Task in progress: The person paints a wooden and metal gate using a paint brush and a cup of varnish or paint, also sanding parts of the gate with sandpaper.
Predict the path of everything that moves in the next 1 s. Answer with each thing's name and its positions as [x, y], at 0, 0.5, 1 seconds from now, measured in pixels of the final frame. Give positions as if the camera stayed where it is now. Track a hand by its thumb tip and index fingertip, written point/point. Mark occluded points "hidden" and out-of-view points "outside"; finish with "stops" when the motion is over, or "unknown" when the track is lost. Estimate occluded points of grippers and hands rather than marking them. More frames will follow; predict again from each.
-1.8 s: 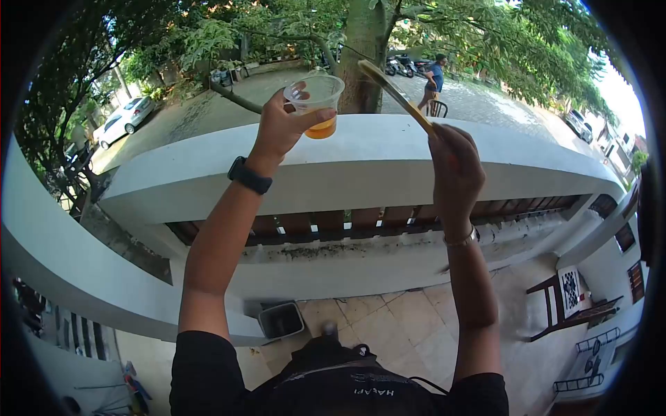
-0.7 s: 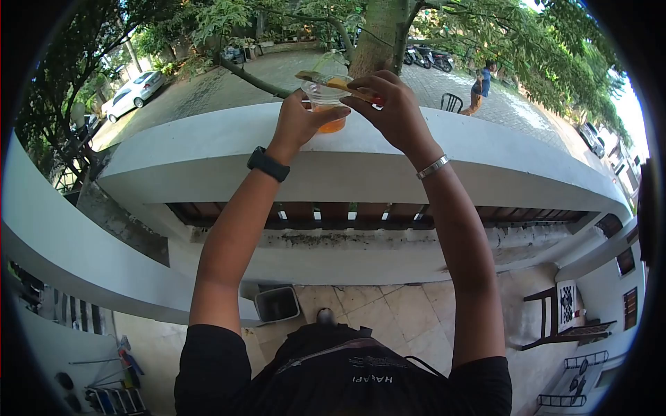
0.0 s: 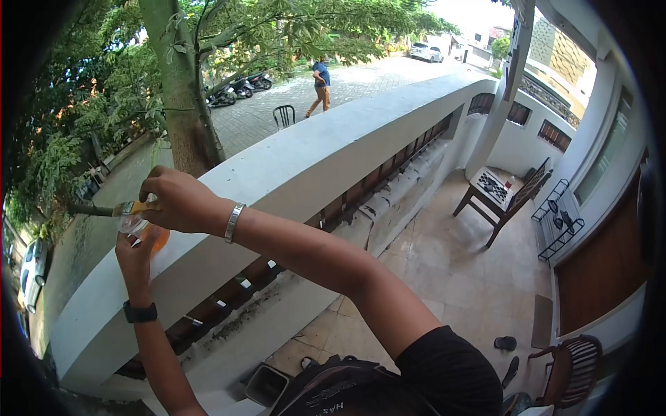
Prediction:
paint brush with yellow and red handle: [133, 209] [142, 206] [150, 207]
left hand: [155, 226]/[140, 214] [156, 228]/[134, 213] [153, 230]/[95, 227]
right hand: [147, 217]/[149, 202] [138, 207]/[156, 199] [175, 134]/[174, 136]

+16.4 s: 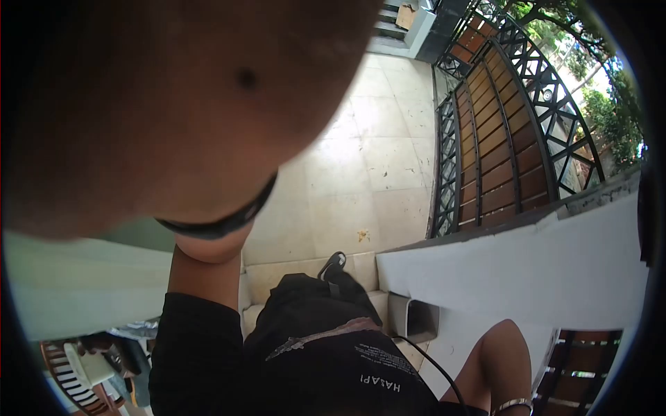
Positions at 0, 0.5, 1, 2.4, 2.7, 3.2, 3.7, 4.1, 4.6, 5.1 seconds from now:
large sliding gate of wood and black metal: [499, 140] [499, 140] [499, 140] [499, 140] [499, 140] [499, 140] [499, 140] [492, 48] stops

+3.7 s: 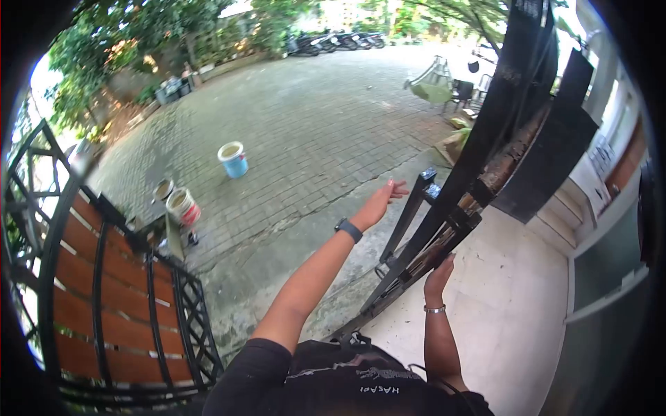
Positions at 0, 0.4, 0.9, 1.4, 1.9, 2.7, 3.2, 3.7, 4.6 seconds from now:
large sliding gate of wood and black metal: [477, 192] [486, 196] [495, 192] [461, 207] [454, 215] [416, 245] [429, 256] [457, 174] [457, 174]
left hand: [391, 182]/[403, 185] [403, 189]/[416, 223] [413, 193]/[419, 224] [379, 211]/[382, 245] [337, 249]/[344, 279] [296, 271]/[310, 293] [294, 268]/[308, 299] [292, 295]/[299, 294] [510, 293]/[504, 293]
right hand: [454, 253]/[434, 250] [459, 255]/[436, 253] [465, 260]/[437, 259] [436, 287]/[409, 284] [390, 328]/[378, 317] [349, 353]/[339, 346] [340, 356]/[342, 339] outside [507, 388]/[495, 390]

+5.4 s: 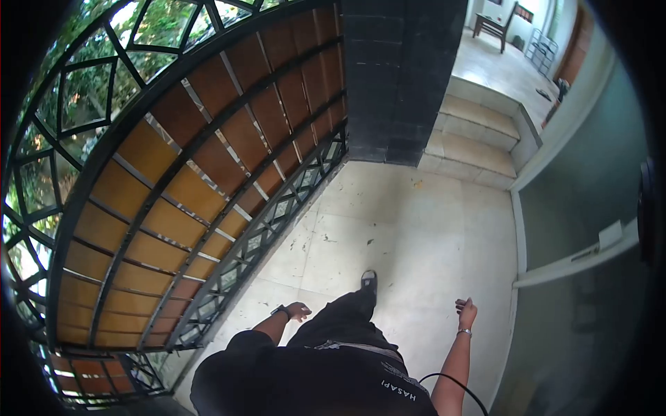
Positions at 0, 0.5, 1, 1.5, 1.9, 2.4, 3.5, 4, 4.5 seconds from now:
left hand: [311, 312]/[308, 311] [380, 213]/[373, 216] [390, 272]/[390, 279] [470, 307]/[473, 314] [442, 320]/[447, 329] [451, 371]/[460, 374] outside/[393, 411] unknown
right hand: [469, 299]/[456, 303] [471, 251]/[467, 260] [489, 179]/[488, 191] [448, 185]/[453, 195] [457, 224]/[463, 227] [450, 263]/[456, 263] outside unknown

